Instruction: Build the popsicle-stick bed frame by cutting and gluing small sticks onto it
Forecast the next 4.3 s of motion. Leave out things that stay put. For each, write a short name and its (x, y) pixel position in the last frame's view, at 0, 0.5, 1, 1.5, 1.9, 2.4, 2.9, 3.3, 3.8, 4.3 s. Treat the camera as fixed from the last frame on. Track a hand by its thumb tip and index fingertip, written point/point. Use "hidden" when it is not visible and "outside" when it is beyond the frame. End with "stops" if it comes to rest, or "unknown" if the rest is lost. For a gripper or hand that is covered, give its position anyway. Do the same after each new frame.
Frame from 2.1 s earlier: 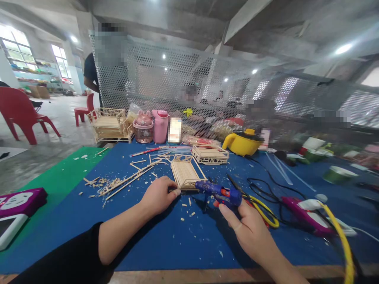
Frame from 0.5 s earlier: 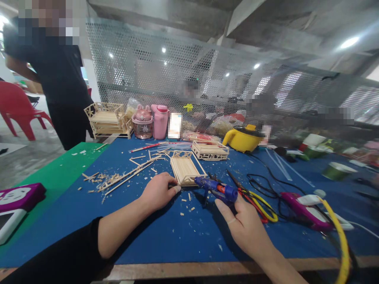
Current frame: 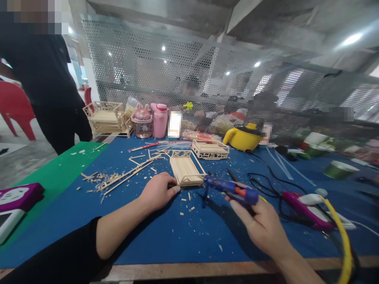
blue hot glue gun: (233, 190) (225, 161) (220, 145) stops
left hand: (178, 187)/(178, 189) (178, 187)/(178, 189) (177, 187)/(177, 189) (165, 179)/(171, 174) (172, 182)/(177, 175) (167, 178)/(172, 170) (172, 176)/(175, 169) (182, 185)/(184, 166) (183, 181)/(183, 162) (182, 179)/(182, 163)

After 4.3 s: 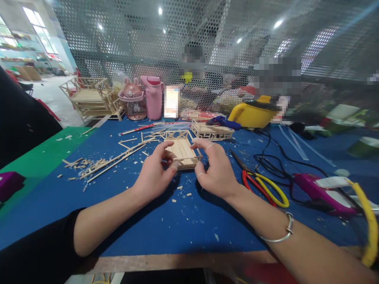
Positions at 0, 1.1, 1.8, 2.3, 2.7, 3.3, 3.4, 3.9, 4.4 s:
right hand: (201, 163)/(192, 143) (197, 164)/(186, 144) (189, 159)/(185, 143) (189, 160)/(184, 144) (189, 160)/(184, 144) (190, 161)/(184, 143) (190, 161)/(183, 143) (191, 163)/(184, 142) (188, 161)/(183, 143)

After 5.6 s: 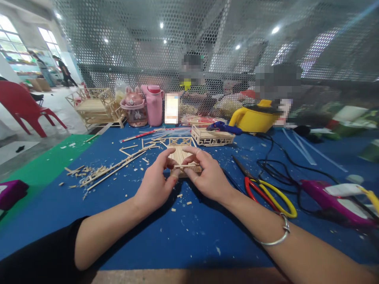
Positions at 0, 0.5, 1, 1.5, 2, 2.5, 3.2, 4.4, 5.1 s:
popsicle-stick bed frame: (181, 157) (182, 158) (182, 158) (182, 158) (182, 158) (180, 158) (181, 158) (191, 158) (190, 168)
left hand: (175, 171)/(175, 150) (143, 148)/(138, 132) (162, 174)/(162, 177) (176, 179)/(173, 187) (175, 177)/(174, 181) (177, 176)/(173, 150) (175, 171)/(173, 150) (179, 174)/(181, 170) (184, 184)/(188, 168)
right hand: (188, 167)/(182, 149) (199, 165)/(199, 136) (198, 157)/(201, 137) (181, 183)/(178, 182) (183, 181)/(184, 185) (179, 170)/(185, 175) (182, 169)/(186, 176) (213, 146)/(211, 147) (196, 171)/(195, 171)

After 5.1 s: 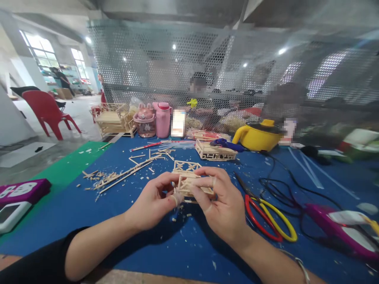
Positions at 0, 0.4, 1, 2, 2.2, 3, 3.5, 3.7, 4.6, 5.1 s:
popsicle-stick bed frame: (190, 181) (186, 185) (185, 189) (185, 192) (185, 192) (187, 193) (193, 193) (198, 191) (201, 195) (201, 195)
left hand: (185, 196)/(189, 181) (184, 204)/(185, 174) (191, 205)/(188, 178) (184, 189)/(191, 188) (184, 189)/(189, 191) (185, 190)/(191, 192) (187, 187)/(193, 190) (189, 179)/(194, 185) (192, 190)/(195, 194) (192, 190)/(194, 197)
right hand: (195, 185)/(194, 185) (192, 181)/(190, 181) (192, 189)/(191, 190) (188, 189)/(187, 191) (189, 191)/(187, 191) (195, 195)/(188, 193) (198, 204)/(204, 172) (201, 196)/(213, 156) (197, 195)/(215, 146) (198, 197)/(213, 147)

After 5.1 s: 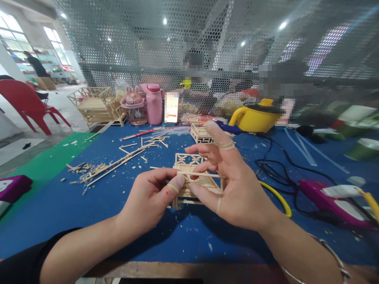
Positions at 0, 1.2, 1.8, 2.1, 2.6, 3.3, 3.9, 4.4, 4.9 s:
left hand: (185, 176)/(189, 183) (183, 174)/(192, 176) (184, 174)/(192, 176) (184, 175)/(190, 176) (182, 177)/(187, 183) (183, 176)/(188, 180) (181, 178)/(189, 177) (184, 183)/(188, 179) (183, 178)/(189, 176)
right hand: (193, 183)/(208, 124) (190, 177)/(202, 131) (194, 184)/(203, 131) (191, 181)/(206, 126) (190, 181)/(212, 121) (191, 179)/(213, 124) (190, 178)/(212, 121) (199, 176)/(217, 124) (197, 180)/(215, 126)

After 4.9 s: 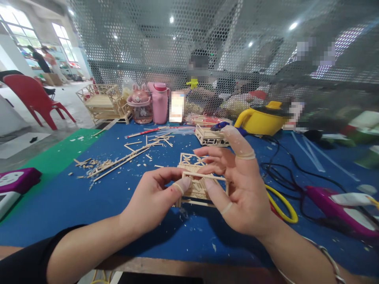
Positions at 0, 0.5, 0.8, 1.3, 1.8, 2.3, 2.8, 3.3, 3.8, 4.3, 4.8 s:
left hand: (190, 178)/(195, 176) (193, 170)/(196, 166) (194, 174)/(190, 159) (195, 168)/(190, 156) (194, 177)/(190, 161) (196, 177)/(193, 161) (196, 178)/(194, 162) (198, 180)/(197, 167) (194, 174)/(191, 161) (193, 175)/(190, 159) (191, 176)/(191, 160)
right hand: (205, 181)/(226, 128) (205, 176)/(228, 125) (200, 177)/(226, 127) (204, 157)/(198, 155) (206, 178)/(200, 146) (202, 180)/(199, 150) (206, 179)/(198, 152) (202, 176)/(196, 154) (203, 185)/(200, 163) (201, 181)/(193, 183) (202, 182)/(195, 182)

